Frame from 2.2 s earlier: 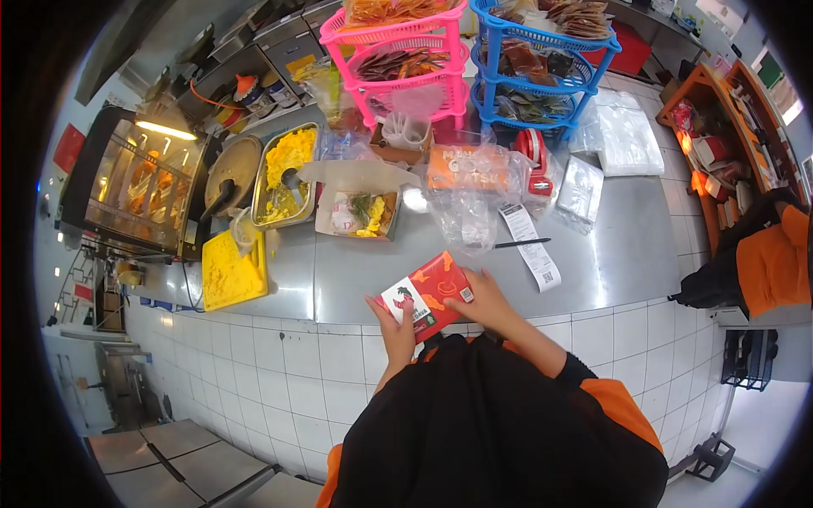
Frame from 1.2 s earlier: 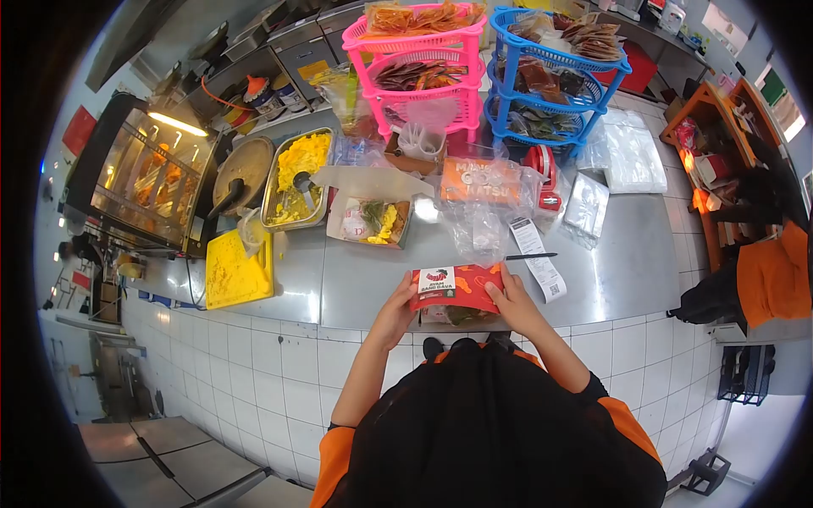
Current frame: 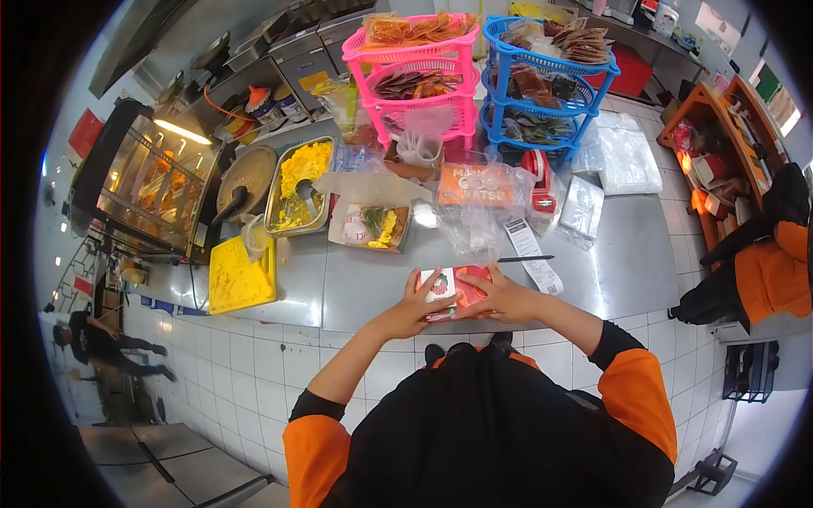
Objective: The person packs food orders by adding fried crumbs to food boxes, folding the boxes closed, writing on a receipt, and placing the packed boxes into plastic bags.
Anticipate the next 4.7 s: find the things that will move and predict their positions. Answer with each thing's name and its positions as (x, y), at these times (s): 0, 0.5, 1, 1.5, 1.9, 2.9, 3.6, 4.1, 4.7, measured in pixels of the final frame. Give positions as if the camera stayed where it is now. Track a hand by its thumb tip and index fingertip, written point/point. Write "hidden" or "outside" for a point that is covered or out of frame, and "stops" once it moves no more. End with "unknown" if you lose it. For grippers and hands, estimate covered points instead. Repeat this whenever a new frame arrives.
red food box: (455, 292) (467, 288) (426, 275) (426, 274) (428, 277) (430, 277) (346, 291) (318, 289) (319, 291)
red food box: (371, 221) (371, 221) (371, 221) (371, 221) (371, 221) (371, 221) (371, 221) (427, 269) (432, 293)
left hand: (435, 326)/(456, 299) (471, 319)/(487, 286) (445, 303)/(444, 276) (442, 306)/(443, 279) (443, 306)/(444, 281) (442, 307)/(443, 281) (362, 314)/(349, 298) (334, 284)/(318, 264) (441, 332)/(437, 276)
right hand: (481, 322)/(457, 315) (553, 196)/(550, 200) (543, 214)/(541, 217) (467, 292)/(468, 292) (446, 298)/(449, 303) (447, 296)/(454, 301) (414, 252)/(424, 243) (463, 262)/(466, 241) (476, 273)/(479, 249)

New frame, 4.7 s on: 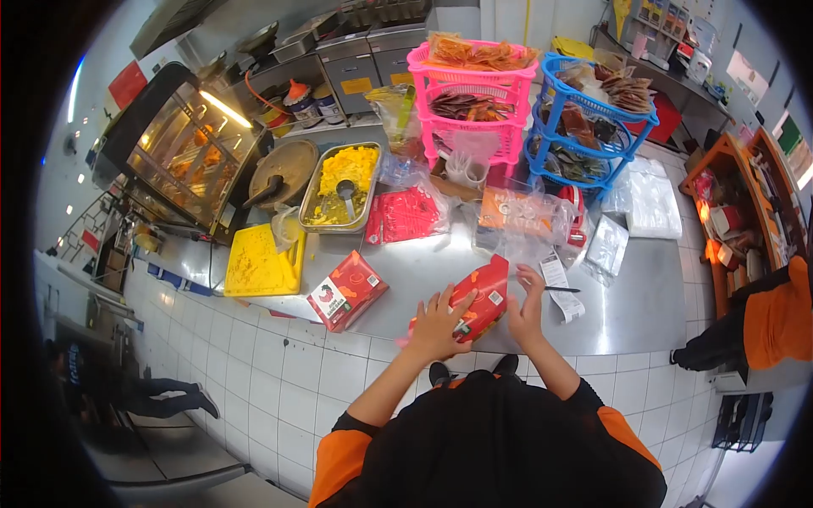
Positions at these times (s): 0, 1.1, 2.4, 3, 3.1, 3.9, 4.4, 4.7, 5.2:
red food box: (467, 307) (458, 309) (456, 305) (475, 304) (476, 302) (481, 297) stops
left hand: (468, 347)/(473, 292) (410, 298)/(395, 290) (436, 332)/(463, 315) (483, 332)/(499, 308) (487, 329)/(502, 304) (493, 327)/(500, 306) (499, 324)/(509, 295) (500, 324)/(510, 290) (512, 316)/(512, 289)
right hand: (514, 293)/(519, 271) (497, 282)/(502, 276) (479, 332)/(457, 327) (588, 227)/(581, 235) (579, 227)/(574, 234) (574, 253)/(572, 255) (508, 314)/(504, 319) (503, 314)/(502, 322) (527, 320)/(537, 323)

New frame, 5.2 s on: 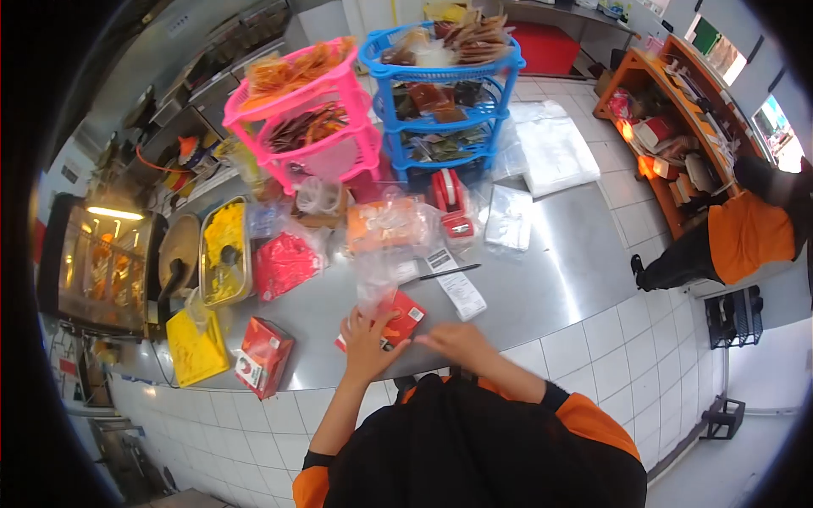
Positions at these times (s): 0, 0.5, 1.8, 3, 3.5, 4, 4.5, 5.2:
red food box: (384, 324) (355, 328) (346, 332) stops
clear plastic carrier bag: hidden (552, 151) (490, 345) (352, 375) (272, 360) (244, 382) (261, 320) (270, 340)
left hand: (407, 342)/(397, 315) (381, 344)/(370, 318) (486, 353)/(482, 334) (290, 392)/(302, 391) (267, 395)/(260, 389) (211, 433)/(203, 403) (312, 306)/(298, 289) (316, 327)/(312, 310)
right hand: (424, 343)/(438, 340) (556, 173)/(561, 162) (504, 304)/(492, 290) (391, 353)/(419, 347) (302, 349)/(274, 330) (303, 249)/(307, 241) (331, 252)/(332, 255) (319, 302)/(321, 278)

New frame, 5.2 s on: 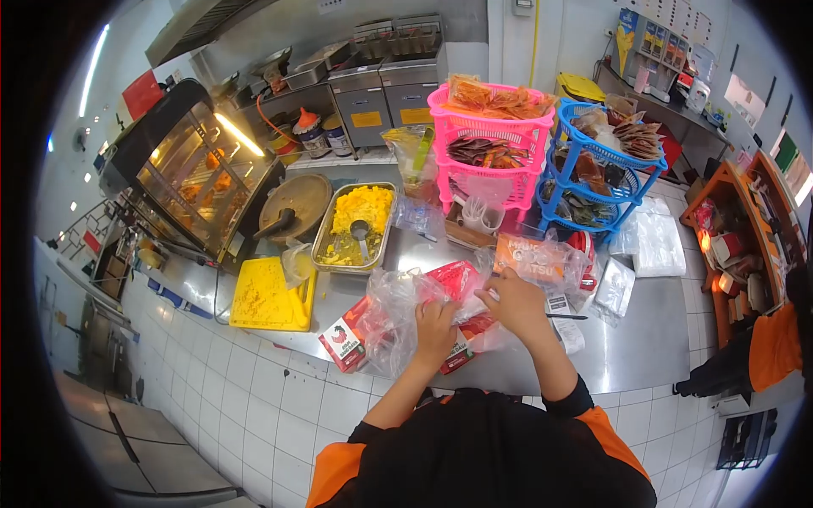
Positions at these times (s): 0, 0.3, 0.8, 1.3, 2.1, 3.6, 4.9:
red food box: (467, 340) (467, 340) (467, 340) (467, 340) (467, 340) (466, 335) (480, 351)
clear plastic carrier bag: (404, 317) (401, 321) (402, 321) (407, 318) (418, 287) (369, 368) (430, 330)
left hand: (451, 322)/(459, 305) (450, 328)/(461, 308) (464, 331)/(465, 305) (479, 326)/(480, 309) (470, 325)/(478, 287) (296, 395)/(223, 381) (428, 360)/(383, 249)
right hand: (480, 299)/(488, 279) (471, 306)/(476, 295) (482, 299)/(484, 295) (480, 319)/(485, 312) (559, 294)/(556, 294) (474, 347)/(448, 308) (526, 342)/(473, 293)

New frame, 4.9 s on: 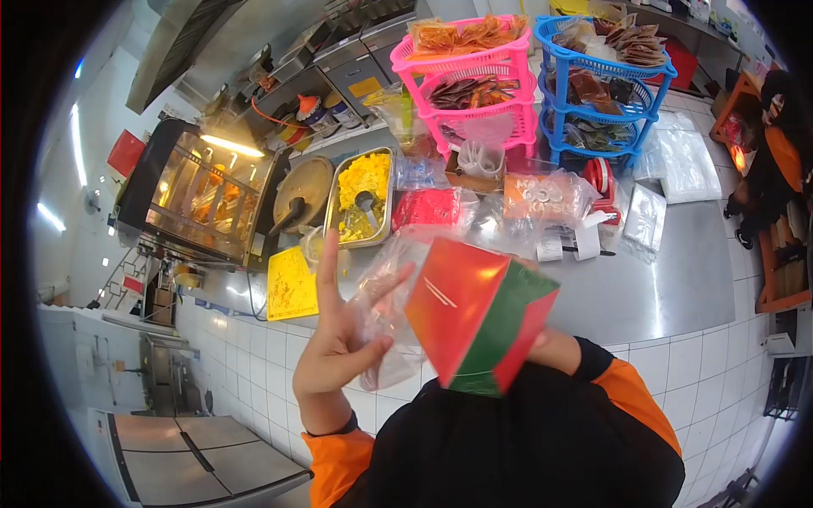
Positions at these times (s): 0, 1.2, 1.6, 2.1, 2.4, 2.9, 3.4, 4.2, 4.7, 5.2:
red food box: hidden (366, 301) (431, 297) (482, 324) (494, 330) (485, 330) (470, 320) (486, 318) (477, 325) (484, 325)
red food box: (480, 315) (406, 342) hidden hidden hidden hidden hidden hidden hidden hidden
clear plastic carrier bag: (387, 311) (388, 358) (363, 335) (455, 327) (472, 329) (460, 333) (452, 305) (475, 338) stops
left hand: (390, 344)/(326, 236) (354, 387)/(306, 336) (334, 321)/(329, 278) (341, 350)/(321, 285) (352, 346)/(320, 279) (353, 376)/(317, 302) (464, 345)/(447, 299) (468, 346)/(456, 306) (490, 338)/(494, 306) (485, 343)/(481, 326)
right hand: (498, 315)/(440, 260) (387, 317)/(348, 302) (416, 360)/(400, 297) (504, 363)/(494, 321) (526, 344)/(531, 300) (571, 366)/(560, 308) (503, 312)/(503, 303) (489, 354)/(481, 341) (460, 360)/(456, 352) (426, 378)/(416, 377)

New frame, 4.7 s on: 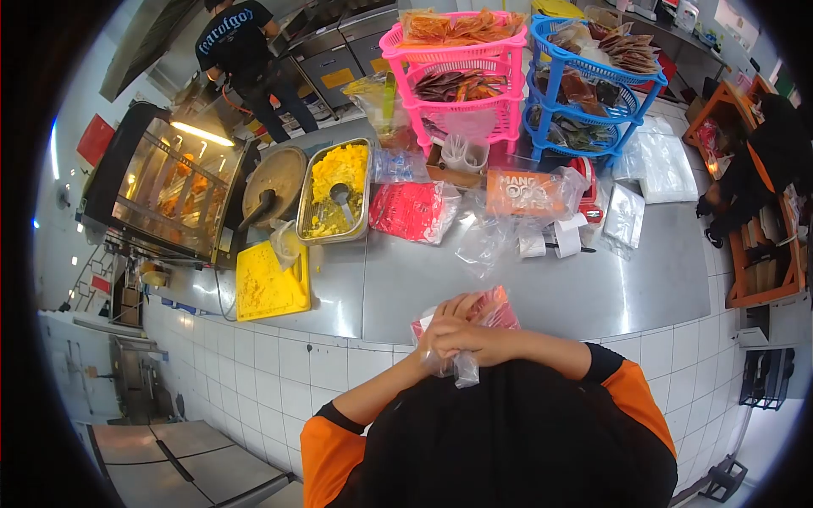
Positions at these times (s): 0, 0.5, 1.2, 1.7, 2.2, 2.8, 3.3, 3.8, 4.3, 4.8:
red food box: (467, 323) (475, 323) (422, 332) (378, 338) (430, 317) (439, 305) (443, 299) (444, 304) (429, 312) (435, 314)
red food box: hidden hidden (392, 310) (432, 369) hidden hidden hidden hidden hidden hidden
clear plastic carrier bag: (462, 338) (464, 332) (378, 309) (370, 352) (434, 327) (446, 321) (453, 317) (435, 308) (423, 304) (426, 308)
left hand: (479, 336)/(483, 303) (475, 341)/(470, 323) (326, 275)/(346, 262) (348, 325)/(339, 331) (429, 325)/(424, 317) (439, 342)/(441, 330) (442, 337)/(449, 318) (433, 312)/(427, 300) (430, 309)/(424, 288) (434, 317)/(423, 297)
right hand: (453, 360)/(450, 352) (418, 380)/(410, 380) (439, 347)/(440, 388) (438, 312)/(429, 311) (528, 156)/(529, 157) (487, 208)/(487, 200) (461, 318)/(454, 312) (456, 333)/(446, 329) (443, 331)/(428, 324) (447, 316)/(449, 283)

